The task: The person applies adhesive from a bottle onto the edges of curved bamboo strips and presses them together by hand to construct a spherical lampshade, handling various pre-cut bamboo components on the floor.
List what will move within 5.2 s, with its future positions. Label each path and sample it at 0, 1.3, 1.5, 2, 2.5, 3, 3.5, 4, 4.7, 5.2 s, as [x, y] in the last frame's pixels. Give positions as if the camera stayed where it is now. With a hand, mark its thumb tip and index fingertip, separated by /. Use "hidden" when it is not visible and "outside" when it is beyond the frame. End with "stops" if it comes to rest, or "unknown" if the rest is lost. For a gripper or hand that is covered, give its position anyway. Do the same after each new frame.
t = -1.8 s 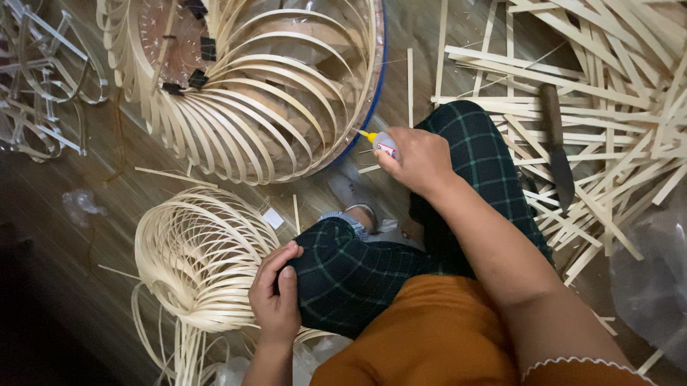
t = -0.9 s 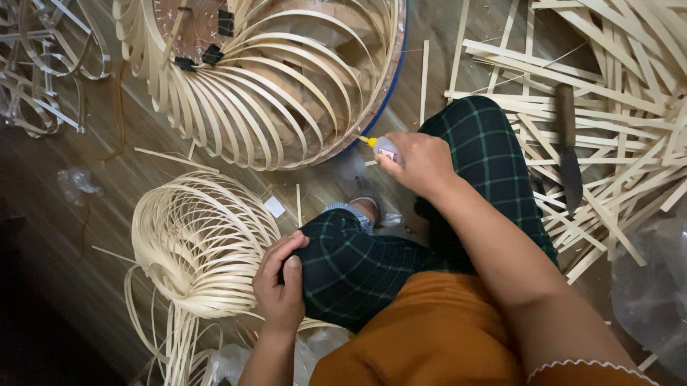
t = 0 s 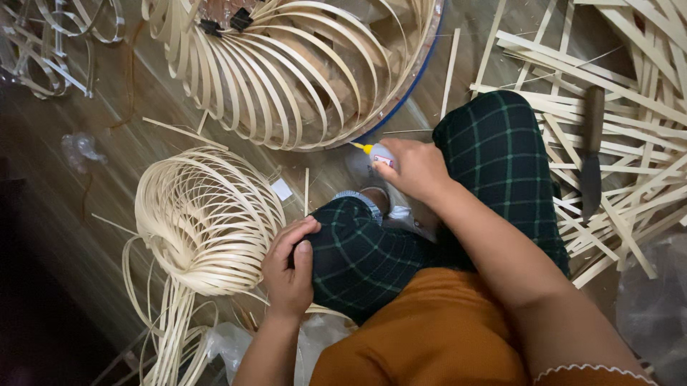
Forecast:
small glue bottle with yellow nozzle: [381, 155] [356, 152] [356, 151] [354, 147] [373, 148] [421, 95] [400, 134] outside [501, 52] [498, 32]
bamboo lampshade on blue-rimmed mold: [295, 38] [295, 38] [295, 38] [295, 38] [295, 38] [295, 38] [306, 35] [269, 47] [265, 9] outside
left hand: [306, 241]/[311, 226] [304, 242]/[308, 226] [301, 243]/[305, 226] [297, 241]/[298, 227] [292, 241]/[295, 226] [297, 168]/[302, 157] [279, 149]/[288, 139] [348, 160]/[350, 149] [313, 178]/[316, 168] [373, 168]/[369, 143]
right hand: [376, 166]/[381, 143] [352, 162]/[359, 139] [352, 160]/[361, 136] [352, 154]/[360, 137] [375, 155]/[376, 136] [420, 104]/[421, 85] [380, 123]/[390, 90] outside [499, 60]/[502, 37] [454, 87]/[460, 80]

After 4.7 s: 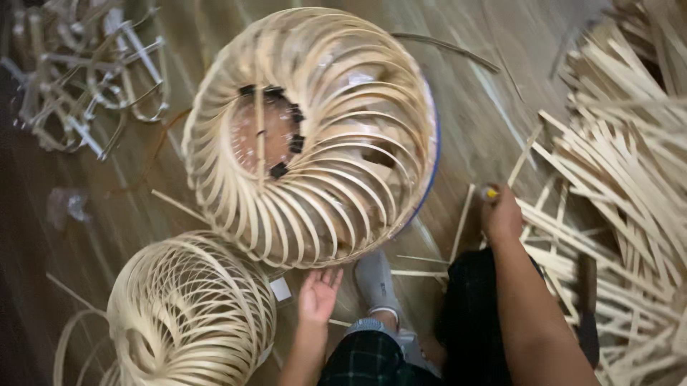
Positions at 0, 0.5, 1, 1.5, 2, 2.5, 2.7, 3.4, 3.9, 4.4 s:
bamboo lampshade on blue-rimmed mold: [309, 137] [331, 136] [338, 142] [333, 144] [336, 143] [324, 143] [326, 141] [317, 143] [324, 154] [319, 156]
left hand: [313, 268]/[318, 259] [375, 276]/[374, 251] [391, 269]/[394, 232] [390, 267]/[394, 228] [380, 268]/[385, 237] [378, 271]/[382, 237] [373, 274]/[375, 242] [372, 271]/[372, 238] [368, 274]/[368, 245] [366, 268]/[375, 239]
right hand: [489, 200]/[491, 183] [452, 220]/[458, 215] [410, 210]/[415, 212] [408, 212]/[412, 215] [399, 227]/[406, 227] [397, 229]/[405, 230] [393, 232]/[402, 234] [394, 232]/[398, 230] [392, 231]/[393, 225] [391, 231]/[393, 225]

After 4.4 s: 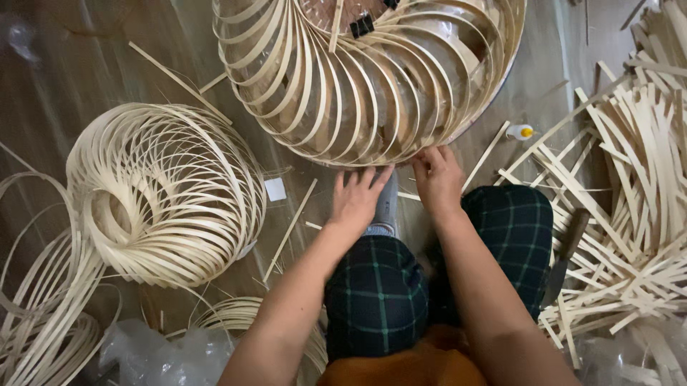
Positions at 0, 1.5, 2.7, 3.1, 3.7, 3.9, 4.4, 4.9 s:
left hand: [371, 193]/[390, 165] [363, 195]/[373, 163] [370, 195]/[386, 166] [368, 195]/[386, 168] [365, 197]/[377, 165] [367, 198]/[380, 167] stops
right hand: [414, 160]/[418, 154] [412, 172]/[415, 153] [415, 158]/[419, 153] [417, 159]/[419, 155] [414, 158]/[417, 155] [414, 158]/[418, 154] [415, 161]/[420, 156] [429, 150]/[433, 152]

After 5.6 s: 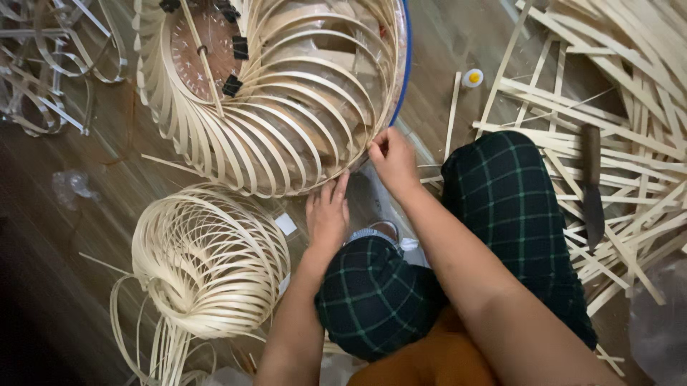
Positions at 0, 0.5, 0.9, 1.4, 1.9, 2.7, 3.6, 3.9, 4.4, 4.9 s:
small glue bottle with yellow nozzle: [472, 78] [472, 78] [472, 78] [472, 78] [472, 78] [472, 78] [453, 82] [385, 90] [410, 93] [445, 99]
bamboo lampshade on blue-rimmed mold: [273, 71] [272, 70] [272, 62] [272, 61] [277, 59] [276, 63] [273, 53] [267, 54] [267, 58] [274, 55]
left hand: [345, 203]/[345, 172] [345, 202]/[345, 171] [344, 197]/[348, 168] [346, 179]/[343, 162] [347, 167]/[357, 142] [343, 166]/[359, 148] [339, 162]/[365, 139] stops
right hand: [371, 145]/[378, 146] [368, 145]/[376, 145] [369, 145]/[377, 146] [367, 143]/[375, 143] [365, 145]/[373, 146] [424, 121]/[435, 114] [439, 90]/[453, 80] [381, 105]/[384, 83] [400, 103]/[409, 86] [441, 113]/[443, 91]

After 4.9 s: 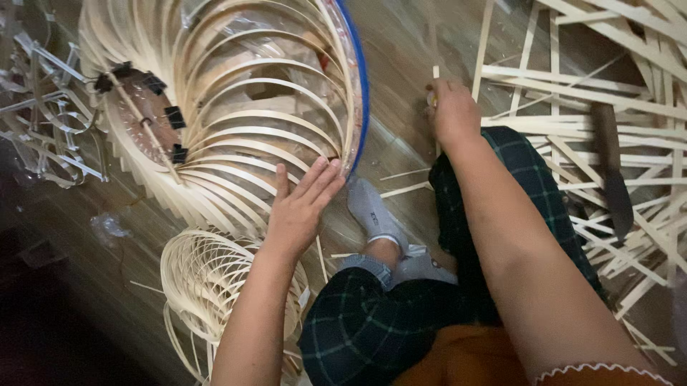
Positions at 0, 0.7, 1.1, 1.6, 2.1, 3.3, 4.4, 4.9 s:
small glue bottle with yellow nozzle: [434, 98] [433, 102] [433, 102] [433, 102] [433, 102] [384, 120] [372, 127] [372, 143]
bamboo lampshade on blue-rimmed mold: [228, 107] [224, 115] [223, 116] [222, 110] [218, 115] [212, 98] [220, 103] [218, 106]
left hand: [315, 199]/[341, 172] [314, 193]/[326, 162] [314, 192]/[329, 163] [313, 194]/[335, 161] [312, 193]/[333, 158] [318, 124]/[326, 90] stops
right hand: [433, 112]/[431, 88] [344, 142]/[335, 139] [344, 148]/[341, 143] [339, 149]/[342, 141] [420, 129]/[431, 116] [373, 132]/[390, 106] [358, 135]/[375, 117] [360, 152]/[374, 134]

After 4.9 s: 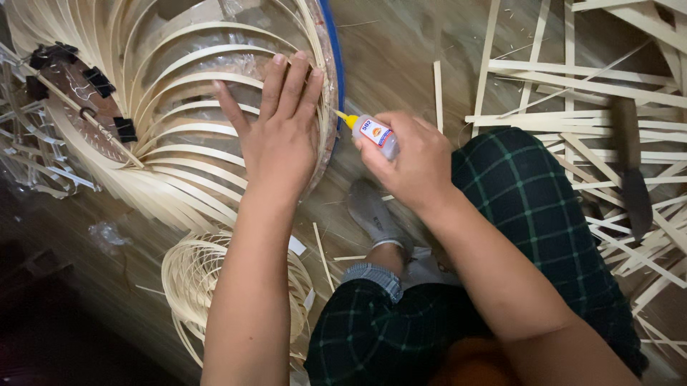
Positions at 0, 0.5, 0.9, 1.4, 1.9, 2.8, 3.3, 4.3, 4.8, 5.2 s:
small glue bottle with yellow nozzle: [374, 133] [372, 137] [374, 147] [373, 154] [373, 156] [369, 157] [365, 173] [416, 121] [424, 80] [431, 79]
left hand: [313, 111]/[316, 71] [309, 112]/[315, 70] [312, 110]/[317, 69] [312, 107]/[317, 66] [317, 110]/[317, 71] [313, 106]/[315, 87] [318, 114]/[316, 87] [313, 137]/[315, 77] [321, 140]/[314, 67] [322, 138]/[320, 60]
right hand: [359, 144]/[376, 121] [359, 145]/[374, 125] [361, 156]/[377, 134] [359, 164]/[374, 143] [358, 165]/[374, 144] [358, 168]/[371, 146] [354, 184]/[366, 162] [404, 136]/[416, 111] [424, 93]/[430, 67] [433, 97]/[448, 58]

